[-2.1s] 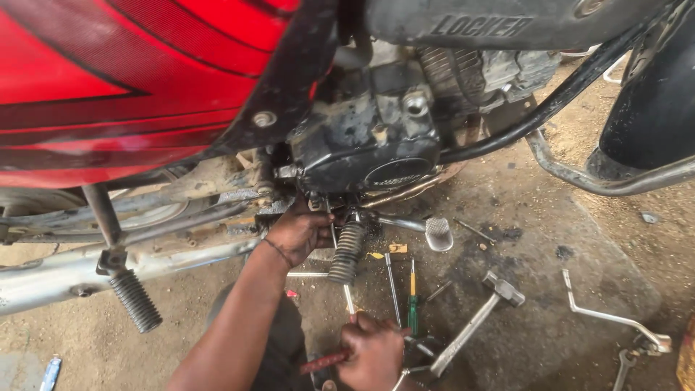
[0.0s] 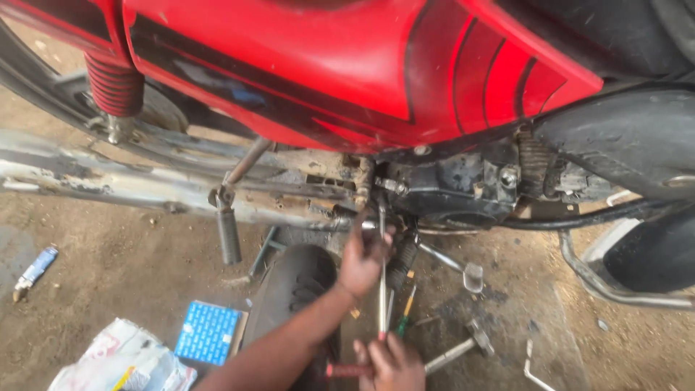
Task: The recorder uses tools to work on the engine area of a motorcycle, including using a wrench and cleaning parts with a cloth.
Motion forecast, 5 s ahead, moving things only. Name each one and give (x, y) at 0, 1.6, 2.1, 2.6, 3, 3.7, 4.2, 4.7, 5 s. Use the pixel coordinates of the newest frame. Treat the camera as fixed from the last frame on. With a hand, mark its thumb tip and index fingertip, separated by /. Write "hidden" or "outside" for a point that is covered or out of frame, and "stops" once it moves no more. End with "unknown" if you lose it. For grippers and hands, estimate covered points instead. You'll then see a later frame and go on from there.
T-handle socket wrench with red grip: (382, 295) (378, 266) (366, 284) (477, 315) (485, 309) (481, 314) (495, 317) (524, 309) (514, 292)
left hand: (390, 238)/(371, 205) (394, 212)/(387, 196) (384, 215)/(375, 205) (498, 243)/(483, 204) (515, 209)/(500, 179) (499, 206)/(487, 180) (513, 208)/(493, 185) (533, 219)/(512, 217) (526, 214)/(521, 226)

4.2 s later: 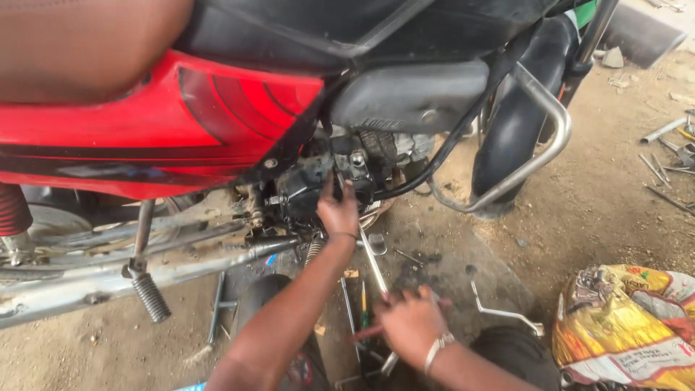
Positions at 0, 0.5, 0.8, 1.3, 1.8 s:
T-handle socket wrench with red grip: (372, 262) (392, 247) (383, 239) (382, 256) (389, 265)
left hand: (351, 183)/(335, 174) (376, 183)/(366, 189) (369, 183)/(372, 192) (360, 188)/(373, 201) (369, 199)/(379, 207)
right hand: (385, 331)/(386, 319) (402, 306)/(402, 293) (398, 304)/(402, 292) (391, 311)/(394, 300) (400, 324)/(398, 313)

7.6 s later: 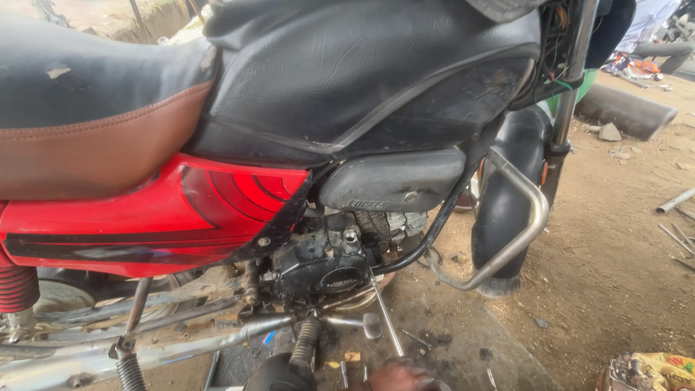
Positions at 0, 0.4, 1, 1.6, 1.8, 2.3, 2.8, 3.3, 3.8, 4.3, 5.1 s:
T-handle socket wrench with red grip: hidden (388, 315) (382, 310) (461, 386) (466, 377) (475, 361) (475, 361) (475, 361) hidden hidden hidden
dark maroon checked cloth: hidden hidden hidden outside outside outside outside (357, 218) (384, 240) (333, 239) (335, 261)
left hand: outside/(432, 381) outside/(429, 380) outside/(428, 360) outside outside outside outside (210, 367)/(203, 349) (204, 368)/(193, 348) (207, 371)/(196, 348) (209, 368)/(196, 340)

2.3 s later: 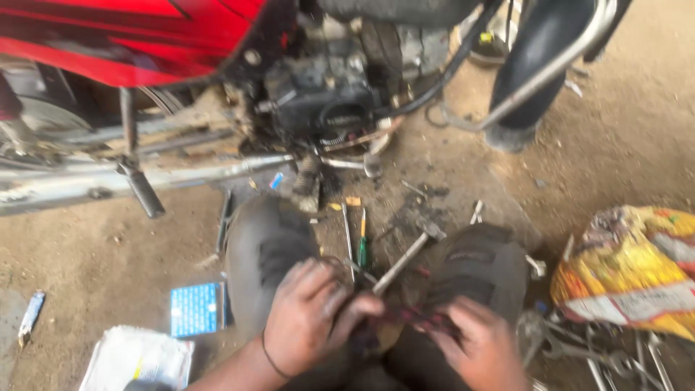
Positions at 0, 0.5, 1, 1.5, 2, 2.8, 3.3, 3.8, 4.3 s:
dark maroon checked cloth: (400, 319) (388, 232) (363, 28) (393, 64) (331, 54) (332, 82) (330, 65) (325, 71) (319, 69)
left hand: (376, 298)/(349, 292) (400, 282)/(406, 249) (194, 172)/(186, 157) (195, 183)/(182, 165) (199, 188)/(187, 168) (200, 185)/(185, 160) (203, 192)/(188, 165) (200, 186)/(184, 159) (198, 189)/(184, 161)
right hand: (433, 329)/(434, 316) (419, 227)/(413, 217) (341, 52)/(347, 55) (382, 83)/(377, 77) (311, 112)/(337, 46) (330, 120)/(341, 48) (323, 104)/(336, 32) (314, 101)/(336, 34) (309, 103)/(341, 40)

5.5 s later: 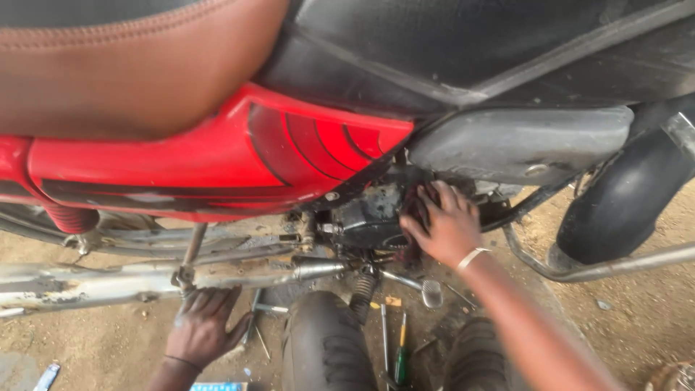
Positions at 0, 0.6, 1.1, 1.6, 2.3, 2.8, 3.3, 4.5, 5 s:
dark maroon checked cloth: (418, 217) (444, 220) (365, 217) (387, 219) (396, 238) (427, 239) (380, 238) (407, 242) (375, 230)
left hand: (250, 315)/(238, 284) (249, 312)/(236, 284) (253, 323)/(237, 283) (244, 320)/(228, 285) (246, 311)/(232, 284) (252, 307)/(240, 283) (248, 308)/(238, 283) (243, 298)/(227, 273) (238, 316)/(225, 289)
right hand: (411, 208)/(425, 186) (439, 224)/(435, 218) (354, 252)/(358, 226) (389, 238)/(397, 208) (397, 258)/(384, 229) (439, 252)/(401, 245) (397, 257)/(364, 243) (418, 248)/(430, 228) (371, 261)/(334, 250)

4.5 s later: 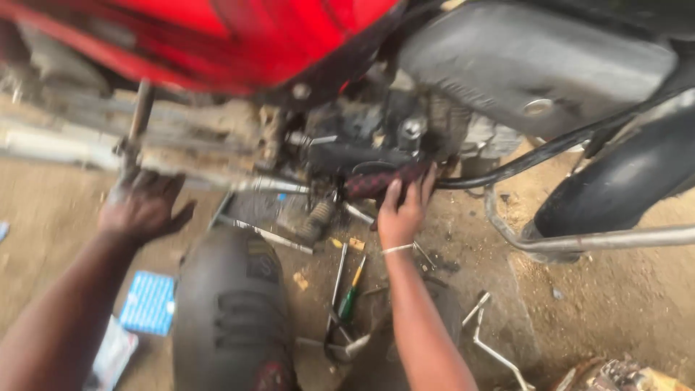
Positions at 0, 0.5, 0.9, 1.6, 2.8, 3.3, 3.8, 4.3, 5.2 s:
dark maroon checked cloth: (382, 180) (351, 162) (438, 206) (460, 221) (321, 189) (331, 194) (386, 191) (328, 182) (306, 181)
left hand: (193, 205)/(180, 174) (182, 220)/(173, 189) (172, 219)/(168, 189) (178, 247)/(197, 216) (163, 229)/(195, 209) (165, 221)/(197, 214) (178, 226)/(201, 196) (175, 240)/(202, 208) (174, 223)/(198, 198)
right hand: (392, 189)/(411, 170) (340, 196)/(302, 174) (438, 225)/(428, 212) (498, 235)/(483, 206) (314, 179)/(330, 180) (327, 192)/(348, 188) (400, 195)/(401, 196) (342, 182)/(343, 187) (325, 187)/(342, 179)

